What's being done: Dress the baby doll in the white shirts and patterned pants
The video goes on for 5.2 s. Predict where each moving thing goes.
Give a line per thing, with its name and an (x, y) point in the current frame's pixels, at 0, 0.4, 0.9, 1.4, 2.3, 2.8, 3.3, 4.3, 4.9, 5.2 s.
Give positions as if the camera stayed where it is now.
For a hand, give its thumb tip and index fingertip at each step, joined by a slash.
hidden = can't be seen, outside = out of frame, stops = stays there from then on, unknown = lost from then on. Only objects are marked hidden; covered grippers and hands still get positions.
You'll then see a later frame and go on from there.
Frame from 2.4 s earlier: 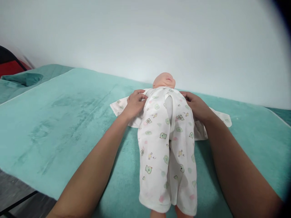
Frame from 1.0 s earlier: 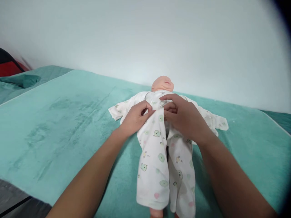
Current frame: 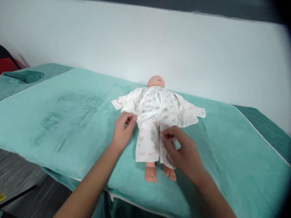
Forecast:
patterned baby pants: (156, 126) (160, 128) (162, 137) (165, 131) (164, 130) (164, 135) (160, 131) (160, 135) (157, 143) (157, 143)
patterned button-up baby shirt: (175, 108) (175, 108) (175, 108) (175, 108) (175, 108) (175, 108) (175, 108) (175, 108) (179, 113) (178, 112)
left hand: (136, 118)/(138, 119) (138, 161)/(141, 158) (141, 178)/(143, 176) (170, 170)/(173, 165) (169, 175)/(172, 177) (151, 179)/(153, 182) (143, 119)/(146, 115) (141, 120)/(142, 121) (127, 115)/(123, 112) (128, 114)/(127, 115)
right hand: (164, 136)/(163, 136) (158, 163)/(154, 162) (182, 173)/(180, 163) (185, 176)/(182, 175) (182, 176)/(182, 178) (187, 170)/(188, 176) (171, 126)/(169, 126) (169, 131)/(165, 132) (194, 123)/(199, 123) (189, 118)/(190, 119)

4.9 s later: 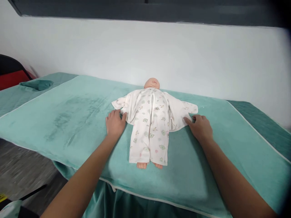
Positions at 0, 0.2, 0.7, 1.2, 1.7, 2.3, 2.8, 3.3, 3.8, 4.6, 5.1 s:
patterned button-up baby shirt: (173, 110) (172, 109) (158, 105) (142, 100) (144, 102) (148, 106) (148, 107) stops
left hand: (125, 113)/(122, 111) (127, 112)/(125, 113) (124, 112)/(123, 109) (146, 111)/(156, 110) (147, 118)/(155, 115) (119, 107)/(117, 98) (107, 103)/(107, 96) (150, 85)/(152, 88) (149, 82)/(149, 85) (152, 87)/(152, 86) (150, 88)/(152, 86)
right hand: (186, 118)/(191, 118) (180, 113)/(181, 115) (160, 117)/(161, 121) (137, 87)/(142, 87) (151, 88)/(150, 88) (154, 92)/(160, 94) (150, 91)/(156, 95) (157, 86)/(156, 89) (154, 84)/(153, 85) (150, 90)/(151, 87) (151, 89)/(152, 86)

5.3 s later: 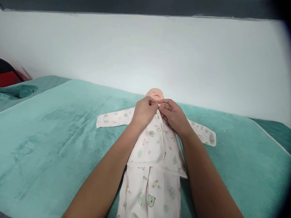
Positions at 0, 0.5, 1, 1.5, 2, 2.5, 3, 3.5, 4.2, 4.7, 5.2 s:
left hand: (157, 105)/(158, 106) (153, 108)/(157, 104) (152, 112)/(154, 111) (159, 118)/(158, 119) (162, 116)/(160, 118) (161, 117)/(160, 118) (161, 117)/(157, 116) (157, 124)/(157, 124) (160, 135)/(157, 135) (164, 135)/(162, 134) (163, 137)/(161, 133)
right hand: (160, 108)/(158, 104) (160, 109)/(159, 105) (154, 120)/(161, 117) (164, 119)/(162, 120) (167, 118)/(164, 116) (165, 119)/(163, 116) (157, 123)/(159, 118) (164, 132)/(167, 134) (165, 138)/(168, 143) (165, 131)/(168, 140) (164, 131)/(163, 140)

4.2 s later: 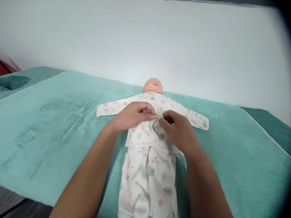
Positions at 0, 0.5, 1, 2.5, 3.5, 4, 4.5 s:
left hand: (157, 117)/(155, 118) (161, 115)/(159, 116) (160, 117)/(158, 115) (159, 113)/(158, 114) (153, 103)/(156, 110) (139, 102)/(141, 96) (105, 114)/(104, 104)
right hand: (162, 121)/(165, 125) (162, 113)/(165, 121) (161, 113)/(160, 122) (160, 115)/(161, 116) (160, 109)/(161, 99) (172, 110)/(173, 102) (202, 122)/(206, 120)

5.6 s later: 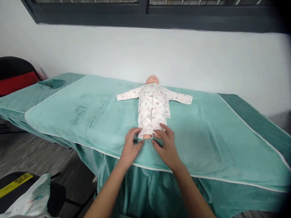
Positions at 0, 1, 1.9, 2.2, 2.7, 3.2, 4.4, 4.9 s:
white garment with teal print: (30, 199) (30, 199) (30, 199) (30, 199) (30, 199) (30, 199) (15, 216) (124, 151)
left hand: (142, 140)/(143, 130) (137, 138)/(140, 128) (150, 136)/(153, 134) (159, 132)/(161, 134) (146, 96)/(143, 94) (146, 94)/(145, 92) outside (111, 162)/(105, 149)
right hand: (155, 141)/(154, 133) (160, 138)/(163, 140) (175, 110)/(176, 108) (161, 110)/(161, 102) (165, 97)/(165, 101) (163, 98)/(164, 100) unknown

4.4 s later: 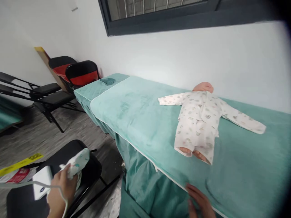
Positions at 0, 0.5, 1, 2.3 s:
white garment with teal print: (76, 166) (158, 154) (274, 140) (262, 130)
left hand: (78, 172)/(73, 161) (154, 165)/(150, 149) (180, 141)/(180, 131) (201, 90)/(204, 88)

